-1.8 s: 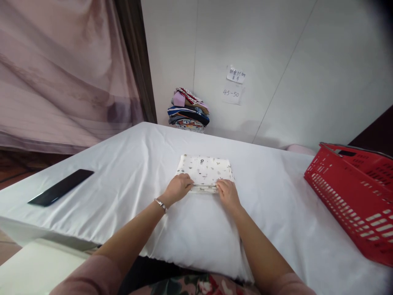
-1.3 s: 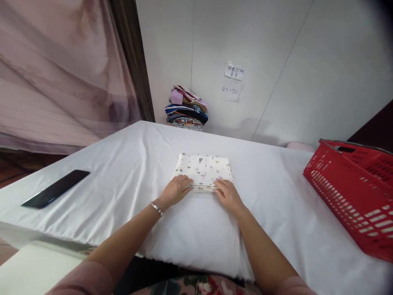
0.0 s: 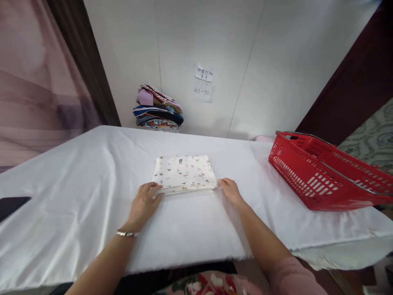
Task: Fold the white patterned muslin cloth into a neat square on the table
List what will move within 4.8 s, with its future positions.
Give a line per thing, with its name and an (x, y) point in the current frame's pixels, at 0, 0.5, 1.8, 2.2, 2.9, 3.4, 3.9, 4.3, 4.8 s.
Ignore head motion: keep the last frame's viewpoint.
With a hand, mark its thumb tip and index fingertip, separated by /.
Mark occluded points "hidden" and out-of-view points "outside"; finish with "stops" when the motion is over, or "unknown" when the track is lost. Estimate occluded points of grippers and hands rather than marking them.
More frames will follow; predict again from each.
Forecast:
left hand: (161, 193)/(163, 187) (167, 191)/(166, 185) (212, 179)/(211, 184) (215, 182)/(214, 184) (214, 178)/(212, 180) (215, 182)/(214, 181) (211, 177)/(211, 179) (212, 180)/(211, 182) (212, 181)/(211, 180)

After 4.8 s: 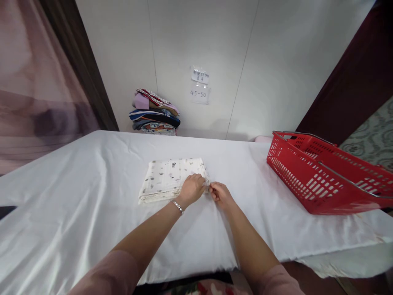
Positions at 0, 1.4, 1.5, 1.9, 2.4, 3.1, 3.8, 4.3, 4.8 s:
left hand: (205, 186)/(204, 185) (206, 192)/(206, 190) (206, 194)/(205, 191) (148, 201)/(151, 190) (143, 201)/(144, 193) (137, 205)/(142, 197) (143, 200)/(145, 197) (146, 198)/(152, 198) (149, 185)/(153, 183)
right hand: (211, 184)/(211, 189) (209, 185)/(211, 183) (208, 187)/(211, 182) (209, 188)/(211, 181) (208, 187)/(207, 185) (206, 189)/(204, 189) (208, 189)/(206, 187) (192, 191)/(187, 191) (193, 194)/(187, 193)

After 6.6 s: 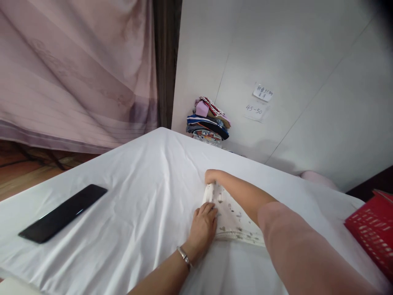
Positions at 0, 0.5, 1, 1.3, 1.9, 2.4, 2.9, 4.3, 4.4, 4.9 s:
white patterned muslin cloth: (231, 215) (230, 216) (227, 214) (236, 208) (234, 209) (235, 206) (219, 213) (221, 210) (221, 211) (221, 207)
left hand: (214, 218)/(220, 213) (213, 219)/(220, 213) (213, 218)/(219, 213) (213, 218)/(219, 211) (213, 216)/(217, 209) (223, 232)/(226, 215) (187, 197)/(195, 190) (227, 258)/(230, 238) (233, 260)/(231, 238) (254, 229)/(252, 226)

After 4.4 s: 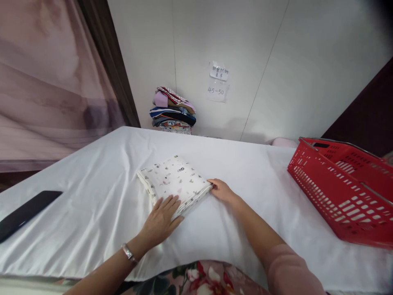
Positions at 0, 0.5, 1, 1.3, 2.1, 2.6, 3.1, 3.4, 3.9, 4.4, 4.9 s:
left hand: (181, 215)/(182, 202) (201, 190)/(201, 189) (202, 186)/(202, 189) (193, 175)/(192, 172) (210, 192)/(205, 186) (210, 190)/(206, 185) (209, 189)/(207, 185) (211, 190)/(209, 184) (211, 189)/(208, 185) (203, 193)/(202, 190) (203, 193)/(202, 192)

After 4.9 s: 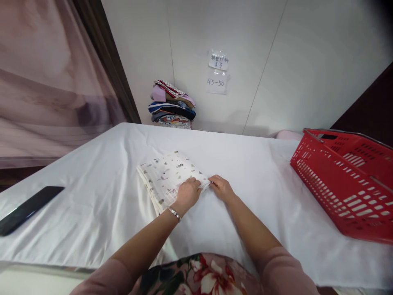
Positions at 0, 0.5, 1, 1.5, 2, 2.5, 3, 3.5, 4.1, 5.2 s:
white patterned muslin cloth: (172, 179) (172, 180) (172, 180) (172, 180) (168, 184) (172, 183) (173, 182) (174, 182) (172, 182) (171, 190)
left hand: (200, 188)/(199, 187) (197, 188)/(200, 188) (199, 190)/(201, 190) (187, 200)/(186, 202) (168, 216)/(173, 216) (144, 183)/(145, 185) (144, 177)/(144, 179) (144, 168)/(141, 172) (140, 169)/(139, 171) (133, 201)/(140, 192)
right hand: (211, 183)/(206, 180) (211, 184)/(206, 180) (211, 184)/(206, 180) (211, 185)/(207, 181) (183, 201)/(178, 194) (162, 215)/(156, 205) (165, 219)/(156, 210) (164, 220)/(154, 212) (162, 222)/(154, 215) (203, 202)/(207, 190)

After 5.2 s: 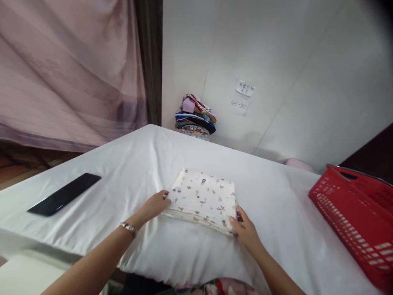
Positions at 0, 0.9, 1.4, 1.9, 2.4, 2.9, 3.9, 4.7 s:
white patterned muslin cloth: (201, 199) (202, 204) (205, 205) (231, 156) (227, 175) stops
left hand: (167, 202)/(170, 195) (175, 201)/(176, 203) (177, 200)/(177, 202) (209, 159)/(208, 159) (208, 174)/(205, 169) (220, 183)/(220, 183) (218, 181)/(218, 184) (219, 184)/(218, 186)
right hand: (233, 218)/(235, 206) (234, 227)/(232, 224) (245, 222)/(238, 216) (258, 169)/(260, 165) (254, 188)/(253, 183) (242, 190)/(237, 189) stops

